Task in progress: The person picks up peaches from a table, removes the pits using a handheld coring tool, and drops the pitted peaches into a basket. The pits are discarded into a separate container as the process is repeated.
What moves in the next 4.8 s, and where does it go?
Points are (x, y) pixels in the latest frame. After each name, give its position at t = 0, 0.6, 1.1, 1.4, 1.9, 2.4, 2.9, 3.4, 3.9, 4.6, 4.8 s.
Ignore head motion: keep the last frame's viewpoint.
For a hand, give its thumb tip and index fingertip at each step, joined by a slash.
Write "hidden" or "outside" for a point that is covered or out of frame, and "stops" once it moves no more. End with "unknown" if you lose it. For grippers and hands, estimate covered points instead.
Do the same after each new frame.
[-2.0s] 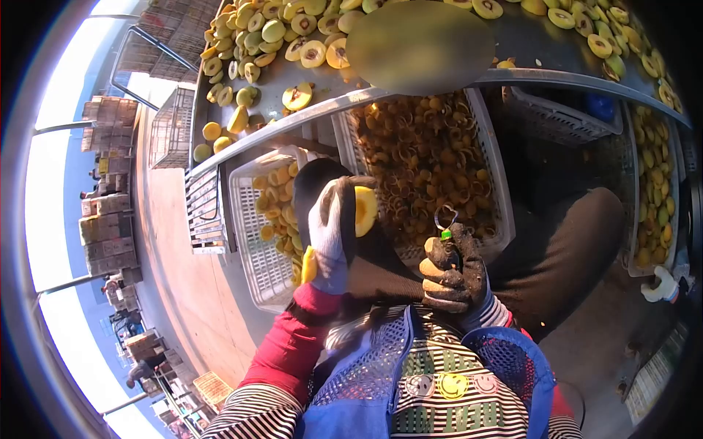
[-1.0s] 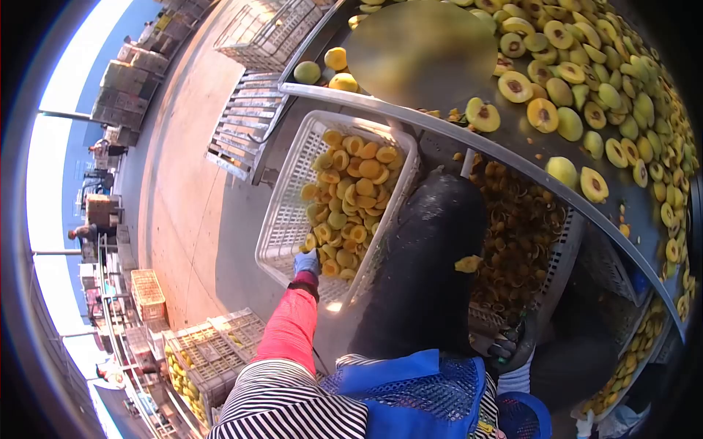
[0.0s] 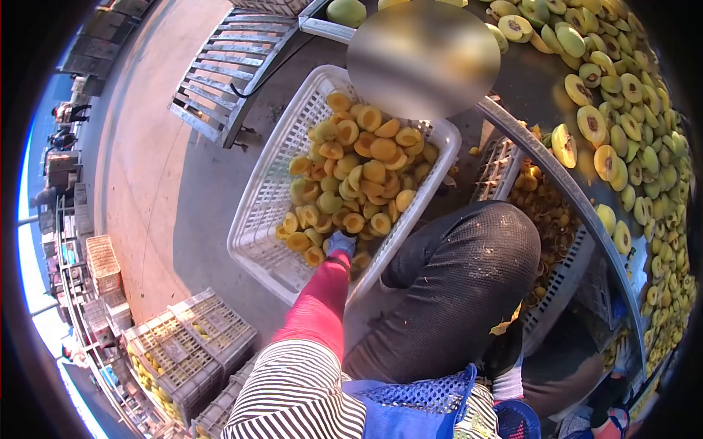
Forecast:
ring-tipped coring tool with green collar: hidden (483, 356) (550, 345) (553, 327) (569, 345) (559, 369) (572, 366) (540, 307) (533, 321) (520, 344) (515, 351)
small peach pit piece: hidden (349, 231) (569, 323) hidden hidden hidden hidden hidden hidden hidden hidden
yellow-green peach half: (566, 146) (566, 146) (566, 146) (569, 149) (587, 331) (575, 353) (545, 335) (442, 170) hidden hidden hidden
left hand: (357, 234)/(346, 234) (356, 227)/(350, 222) (576, 285)/(584, 263) (570, 164)/(570, 131) (605, 321)/(594, 309) (590, 345)/(583, 334) (557, 335)/(552, 319) (448, 212)/(413, 186) (469, 270)/(457, 260) (520, 236)/(526, 236) (584, 288)/(578, 284)
right hand: (513, 324)/(505, 332) (479, 368)/(481, 338) (546, 348)/(537, 344) (550, 335)/(546, 325) (567, 351)/(559, 348) (557, 378)/(539, 379) (572, 364)/(563, 383) (530, 303)/(522, 302) (525, 296)/(519, 292) (536, 280)/(529, 271) (537, 322)/(533, 318)

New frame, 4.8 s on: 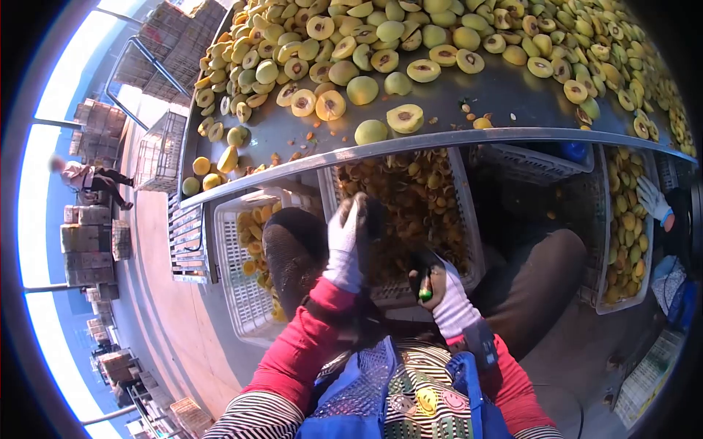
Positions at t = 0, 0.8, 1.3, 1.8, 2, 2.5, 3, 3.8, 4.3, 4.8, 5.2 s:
ring-tipped coring tool with green collar: (425, 290) hidden hidden (410, 284) (434, 267) (438, 247) (445, 238) (437, 255) (433, 279) (426, 270) (426, 251)
green-skinned peach half: (371, 133) (371, 133) (371, 133) (371, 133) (371, 133) (371, 133) (408, 99) (420, 230) (424, 243) (228, 227) hidden
angular yellow peach half: (405, 119) (405, 119) (405, 119) (405, 119) (405, 119) (405, 119) (405, 119) (405, 119) (405, 119) (405, 119) (465, 99)
left hand: (364, 201)/(372, 200) (418, 255)/(410, 244) (354, 178)/(372, 170) (387, 209)/(386, 210) (359, 146)/(343, 130) (411, 124)/(382, 89) (424, 112)/(412, 79) (416, 217)/(428, 216) (442, 237)/(446, 234) (253, 228)/(237, 219) (474, 95)/(453, 78)
right hand: (422, 251)/(416, 251) (433, 240)/(433, 238) (418, 203)/(416, 198) (408, 248)/(401, 247) (426, 270)/(421, 268) (427, 250)/(426, 246) (442, 241)/(436, 241) (427, 272)/(443, 249) (438, 281)/(421, 291) (436, 266)/(424, 291) (433, 248)/(414, 265)

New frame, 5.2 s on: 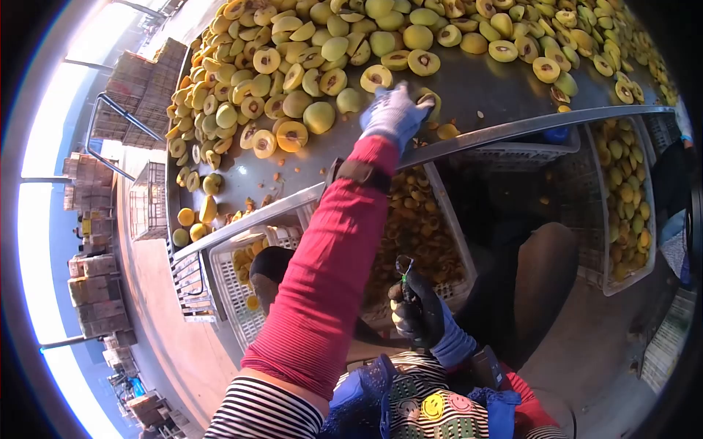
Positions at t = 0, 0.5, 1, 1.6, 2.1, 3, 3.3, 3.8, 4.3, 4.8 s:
ring-tipped coring tool with green collar: (404, 279) (451, 238) (416, 290) (418, 305) (414, 291) (419, 302) (409, 316) (412, 322) (416, 322) (406, 341)
angular yellow peach half: (427, 104) (415, 242) (401, 268) (408, 276) (399, 265) (374, 270) (403, 283) (407, 289) (410, 292) (415, 295)
left hand: (430, 102)/(406, 88) (411, 235)/(411, 208) (388, 259)/(405, 254) (394, 273)/(406, 264) (406, 284)/(409, 260) (368, 281)/(383, 256) (377, 290)/(392, 271) (389, 294)/(401, 279) (395, 298)/(402, 281) (416, 306)/(425, 292)
right hand: (411, 274)/(393, 295) (435, 261)/(433, 242) (411, 305)/(422, 288) (409, 322)/(423, 299) (409, 314)/(411, 291) (409, 319)/(413, 297) (400, 330)/(410, 306) (402, 339)/(409, 314) (405, 340)/(411, 314) (419, 330)/(410, 361)

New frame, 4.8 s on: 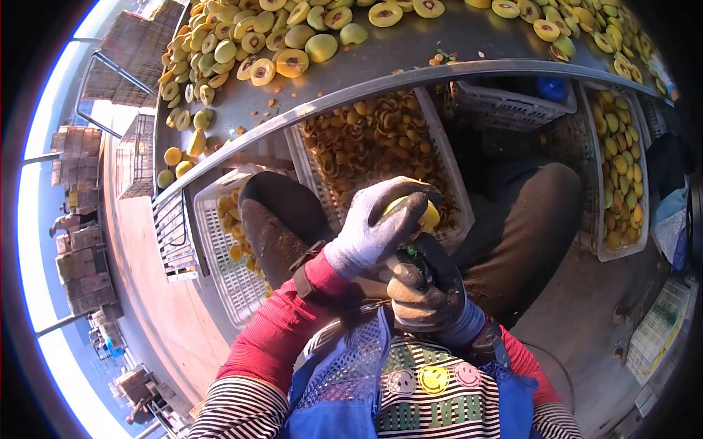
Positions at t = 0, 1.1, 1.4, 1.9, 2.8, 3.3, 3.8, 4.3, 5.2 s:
ring-tipped coring tool with green collar: (411, 251) (398, 195) (400, 212) (414, 193) (396, 228) (403, 236) (406, 239) (397, 244) (409, 239)
golden peach half: hidden hidden hidden (363, 152) (377, 203) (392, 212) (393, 212) (378, 229) (399, 225)
orange-fleshed peach half: (292, 63) (302, 73) (339, 80) stops
large green peach half: (321, 47) (321, 47) (335, 58) stops
left hand: (423, 204)/(431, 196) (319, 30)/(291, 16) (303, 91)/(283, 61) (361, 176)/(360, 126) (360, 184)/(378, 183) (375, 198)/(385, 192) (373, 203)/(384, 193) (381, 220)/(386, 198) (401, 203)/(402, 198)
right hand: (424, 240)/(416, 275) (405, 195)/(388, 215) (398, 207)/(391, 230) (385, 206)/(384, 211) (389, 238)/(398, 228) (397, 254)/(402, 236) (397, 258)/(404, 231) (394, 257)/(391, 237) (398, 257)/(398, 242)

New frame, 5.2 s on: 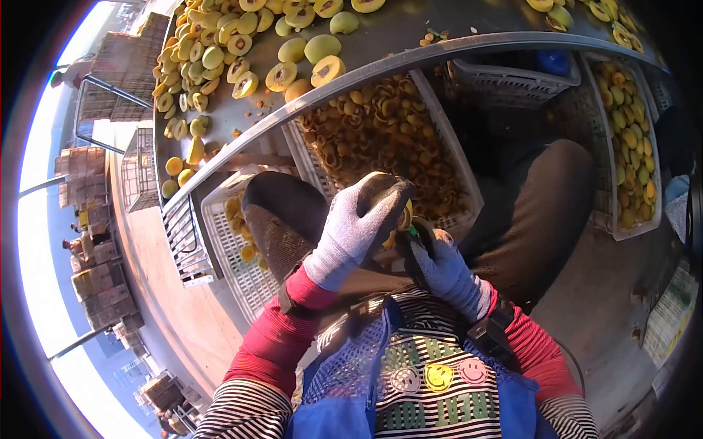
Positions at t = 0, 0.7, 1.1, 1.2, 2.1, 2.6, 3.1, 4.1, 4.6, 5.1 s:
ring-tipped coring tool with green collar: (412, 230) (413, 225) (420, 221) (421, 217) (427, 224) (423, 219) (412, 247) (407, 248) (409, 222) (411, 101)
golden peach half: (400, 216) (396, 202) (406, 201) (405, 195) (416, 201) (418, 200) (401, 211) (412, 217) (240, 256) hidden
left hand: (399, 193)/(401, 188) (391, 192)/(393, 176) (395, 192)/(395, 172) (395, 190)/(393, 169) (406, 189)/(408, 171) (416, 185)/(419, 175) (406, 205)/(406, 187) (396, 200)/(412, 196) (227, 257)/(222, 249) outside
right hand: (401, 251)/(401, 234) (400, 254)/(395, 230) (405, 256)/(404, 227) (408, 250)/(408, 220) (416, 255)/(415, 226) (413, 252)/(408, 230) (419, 237)/(404, 263) (420, 233)/(421, 276) (420, 210)/(409, 247) (405, 109)/(404, 123)

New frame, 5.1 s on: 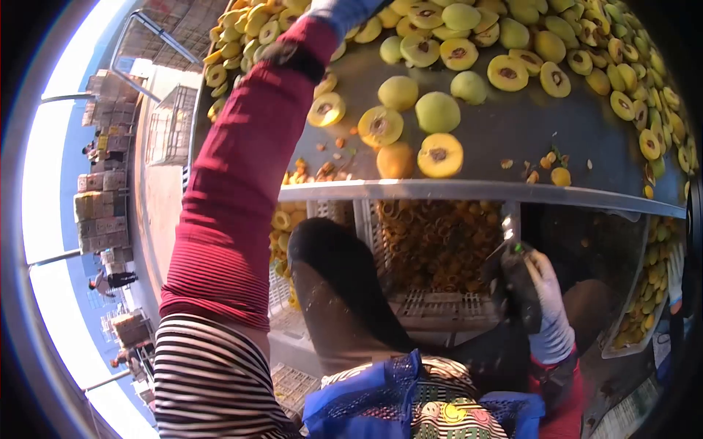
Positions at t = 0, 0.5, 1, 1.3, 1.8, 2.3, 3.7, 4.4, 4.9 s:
ring-tipped coring tool with green collar: (516, 249) (502, 228) (495, 244) (470, 241) (504, 269) (561, 274) (459, 355) (466, 358) (523, 337)
yellow peach half with reddish pit: hidden hidden hidden hidden (444, 270) hidden (458, 338) (470, 354) (483, 343)
large green peach half: (437, 112) (456, 118) (479, 116) (479, 116) hidden hidden hidden hidden hidden
left hand: outside (428, 58)/(416, 34) (299, 15)/(291, 13) (368, 57)/(367, 48) (342, 122)/(331, 94) (445, 270)/(442, 260) (443, 327)/(452, 306) (456, 343)/(464, 325) (459, 344)/(468, 323)
right hand: (509, 260)/(499, 264) (497, 237)/(483, 244) (488, 254)/(476, 253) (462, 253)/(461, 261) (494, 279)/(486, 288) (561, 277)/(534, 282) (446, 368)/(455, 355) (445, 374)/(461, 363) (492, 350)/(501, 334)

